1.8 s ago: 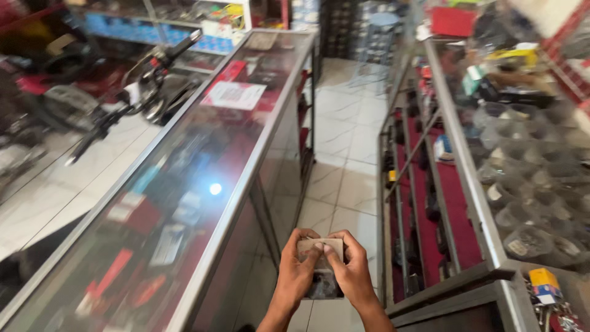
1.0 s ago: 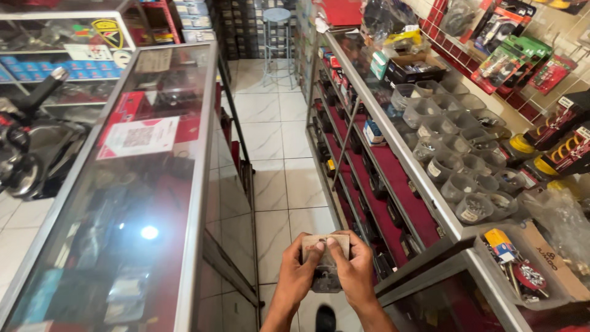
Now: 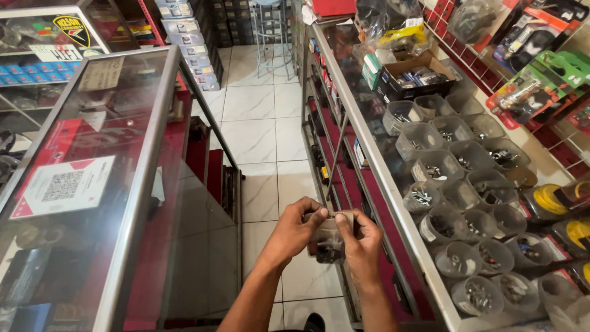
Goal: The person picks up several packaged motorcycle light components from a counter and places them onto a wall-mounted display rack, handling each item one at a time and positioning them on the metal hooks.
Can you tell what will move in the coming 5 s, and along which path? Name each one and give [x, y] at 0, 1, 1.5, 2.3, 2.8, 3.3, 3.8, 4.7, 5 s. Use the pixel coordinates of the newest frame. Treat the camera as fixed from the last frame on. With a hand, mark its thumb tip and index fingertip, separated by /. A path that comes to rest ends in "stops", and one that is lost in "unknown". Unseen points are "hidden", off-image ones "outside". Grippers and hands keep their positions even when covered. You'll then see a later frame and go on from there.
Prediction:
white-carded CR7 blister pack: [330, 236] [310, 160] [284, 121] [304, 72] [341, 65] [366, 53] [404, 12] [432, 5] outside
left hand: [325, 211]/[325, 218] [301, 130]/[301, 123] [271, 86]/[275, 79] [294, 33]/[297, 25] [341, 25]/[341, 31] [368, 4]/[367, 13] outside outside outside
right hand: [339, 216]/[336, 219] [312, 132]/[313, 136] [283, 92]/[284, 95] [304, 46]/[307, 51] [346, 30]/[347, 32] [370, 15]/[373, 18] outside outside outside

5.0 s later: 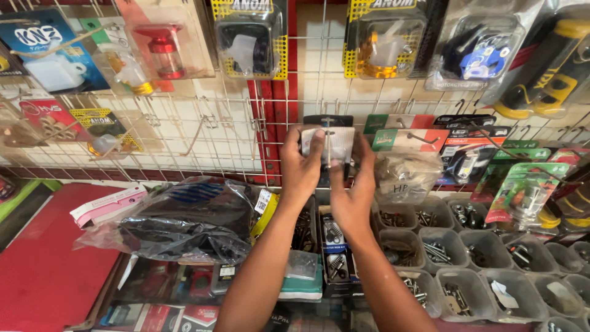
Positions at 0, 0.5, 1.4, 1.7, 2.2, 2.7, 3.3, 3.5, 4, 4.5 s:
white-carded CR7 blister pack: [328, 155] [327, 144] [329, 144] [328, 143] [331, 143] [331, 143] [331, 143] hidden hidden hidden
left hand: [322, 131]/[319, 131] [315, 137]/[303, 136] [311, 147]/[306, 142] [314, 164]/[302, 154] [318, 233]/[304, 210] [327, 293]/[313, 265] outside outside outside unknown
right hand: [336, 161]/[360, 132] [326, 169]/[357, 136] [328, 182]/[359, 145] [331, 201]/[357, 163] [330, 258]/[331, 216] [342, 309]/[333, 269] outside outside outside unknown

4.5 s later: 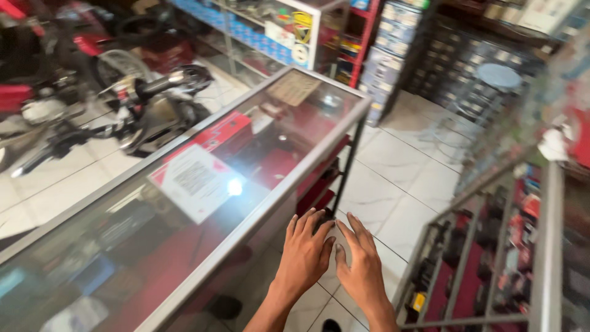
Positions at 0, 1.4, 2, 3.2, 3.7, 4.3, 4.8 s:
left hand: [330, 240]/[331, 222] outside outside unknown
right hand: [340, 248]/[339, 219] outside outside unknown

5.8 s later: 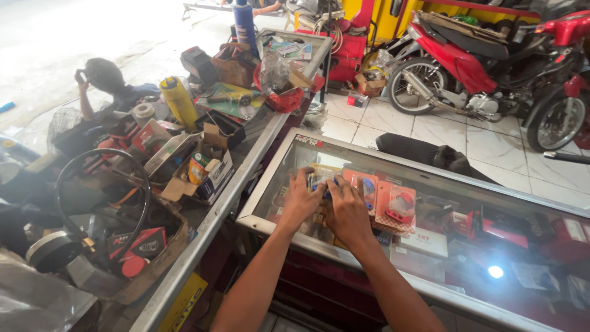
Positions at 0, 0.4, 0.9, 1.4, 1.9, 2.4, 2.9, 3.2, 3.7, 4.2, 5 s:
yellow Panom pack with blue part: [321, 183] [338, 205] [406, 296] outside outside outside outside outside outside outside hidden
left hand: [324, 183]/[311, 169] [330, 215]/[321, 184] [390, 313]/[380, 260] outside/[427, 292] outside outside outside outside outside outside unknown
right hand: [329, 203]/[330, 180] [345, 234]/[352, 208] [395, 318]/[439, 280] outside/[494, 328] outside outside outside unknown

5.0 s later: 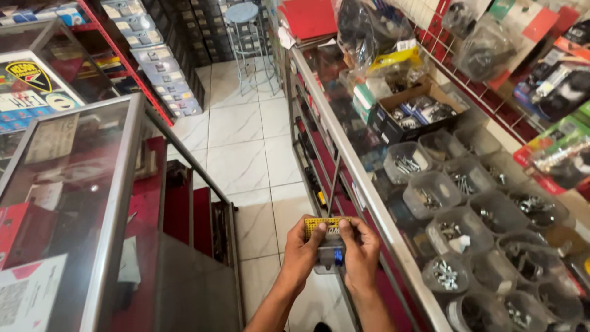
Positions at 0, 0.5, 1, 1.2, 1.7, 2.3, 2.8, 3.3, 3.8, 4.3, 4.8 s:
yellow Panom pack with blue part: [328, 244] [324, 203] [285, 141] [271, 129] [275, 108] [309, 59] [337, 50] [350, 31] outside outside outside
left hand: [324, 223]/[325, 231] [324, 188]/[324, 188] [288, 132]/[289, 130] [273, 119]/[274, 120] [271, 101]/[273, 108] [298, 67]/[299, 68] [323, 56]/[325, 55] [335, 39]/[339, 32] outside outside outside
right hand: [343, 222]/[338, 222] [329, 187]/[329, 185] [292, 130]/[293, 131] [278, 122]/[281, 123] [283, 99]/[285, 99] [319, 51]/[321, 51] [348, 42]/[351, 41] [364, 26]/[366, 25] outside outside outside

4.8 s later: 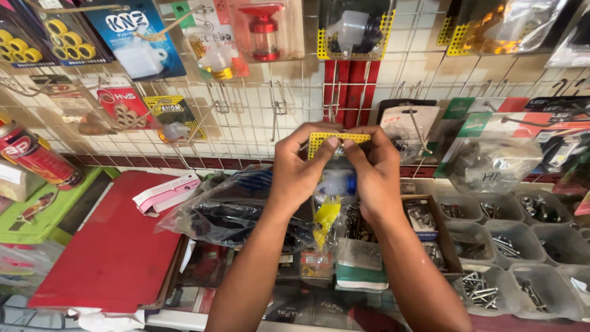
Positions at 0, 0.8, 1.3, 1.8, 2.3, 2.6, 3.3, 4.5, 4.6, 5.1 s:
yellow Panom pack with blue part: [336, 166] [330, 130] [329, 126] [335, 127] [335, 129] [332, 127] [346, 119] [346, 119] [346, 119] hidden
left hand: [334, 140]/[338, 134] [326, 107]/[310, 99] [328, 105]/[308, 103] [334, 119]/[335, 105] [333, 122]/[337, 111] [334, 129]/[333, 108] [330, 179]/[317, 150] outside outside outside
right hand: [348, 143]/[347, 136] [335, 144]/[354, 106] [315, 157]/[336, 112] [316, 157]/[342, 115] [323, 156]/[341, 117] [324, 156]/[341, 117] [339, 202]/[357, 154] outside outside outside

